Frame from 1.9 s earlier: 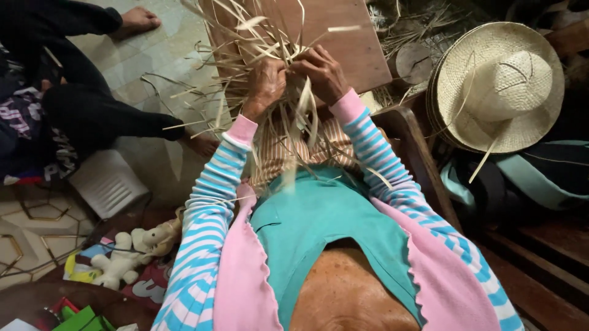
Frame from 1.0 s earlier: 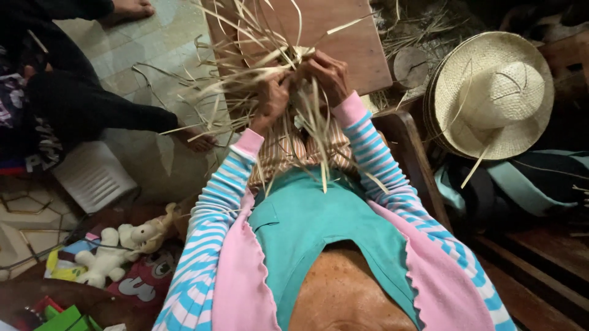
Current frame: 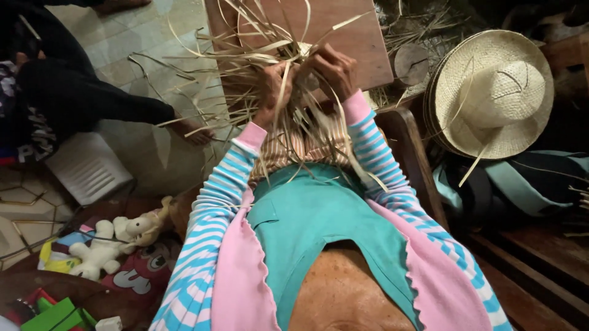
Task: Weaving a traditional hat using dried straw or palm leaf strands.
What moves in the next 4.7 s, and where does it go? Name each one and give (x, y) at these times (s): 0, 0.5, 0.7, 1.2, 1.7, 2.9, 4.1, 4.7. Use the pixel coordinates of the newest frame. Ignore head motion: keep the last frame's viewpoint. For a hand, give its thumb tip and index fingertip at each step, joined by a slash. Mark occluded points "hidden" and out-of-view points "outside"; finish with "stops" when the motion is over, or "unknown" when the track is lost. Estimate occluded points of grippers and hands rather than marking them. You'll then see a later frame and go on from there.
partly woven straw hat with loose strands: (294, 55) (295, 60) (295, 60) (291, 57) (252, 66) (323, 46) (327, 33) (328, 39)
left hand: (296, 67)/(297, 70) (291, 66)/(290, 74) (290, 66)/(284, 79) (292, 66)/(291, 67) (293, 85)/(295, 76) (328, 56)/(320, 57) (339, 35)/(332, 45) (329, 57)/(324, 52)
right hand: (299, 65)/(304, 64) (302, 54)/(310, 50) (299, 69)/(302, 67) (301, 62)/(300, 55) (219, 27)/(228, 31) (328, 76)/(327, 74) (353, 43)/(348, 41) (344, 49)/(341, 41)

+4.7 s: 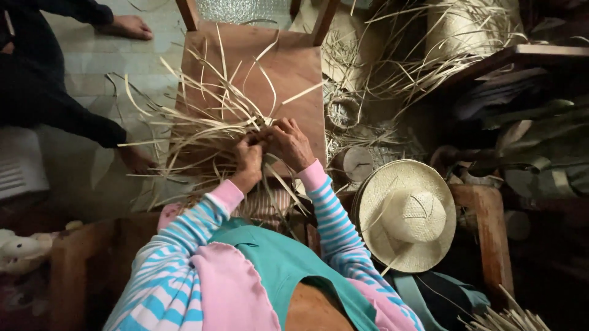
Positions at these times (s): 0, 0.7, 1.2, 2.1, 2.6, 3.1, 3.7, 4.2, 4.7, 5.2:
partly woven straw hat with loose strands: (263, 127) (242, 142) (218, 138) (210, 148) (214, 150) (221, 153) (214, 150) stops
left hand: (267, 139)/(265, 134) (252, 149)/(248, 156) (205, 157)/(204, 144) (207, 149)/(201, 156) (207, 153)/(210, 157) (218, 160)/(220, 159) (215, 160)/(218, 160) (216, 163)/(220, 163) (217, 156)/(222, 155) (223, 159)/(221, 161)
right hand: (267, 141)/(265, 134) (231, 154)/(235, 153) (245, 154)/(244, 148) (227, 170)/(224, 167) (224, 170)/(212, 151) (223, 160)/(232, 161) (205, 166)/(207, 166) (208, 163)/(212, 162) (214, 160)/(218, 161) (215, 156)/(218, 161)

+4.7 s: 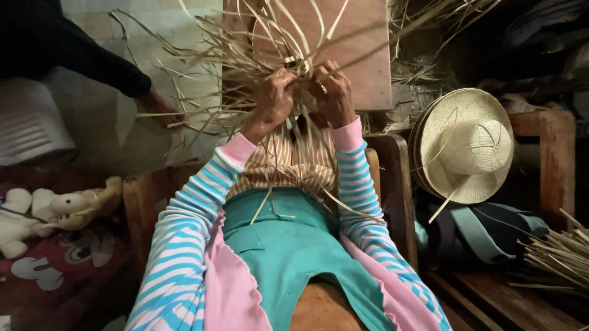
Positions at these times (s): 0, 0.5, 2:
partly woven straw hat with loose strands: (300, 70) (297, 71) (318, 65)
left hand: (292, 83)/(299, 81) (304, 84)/(299, 88) (318, 74)/(310, 74)
right hand: (305, 80)/(310, 81) (303, 76)/(306, 82) (331, 84)/(326, 79)

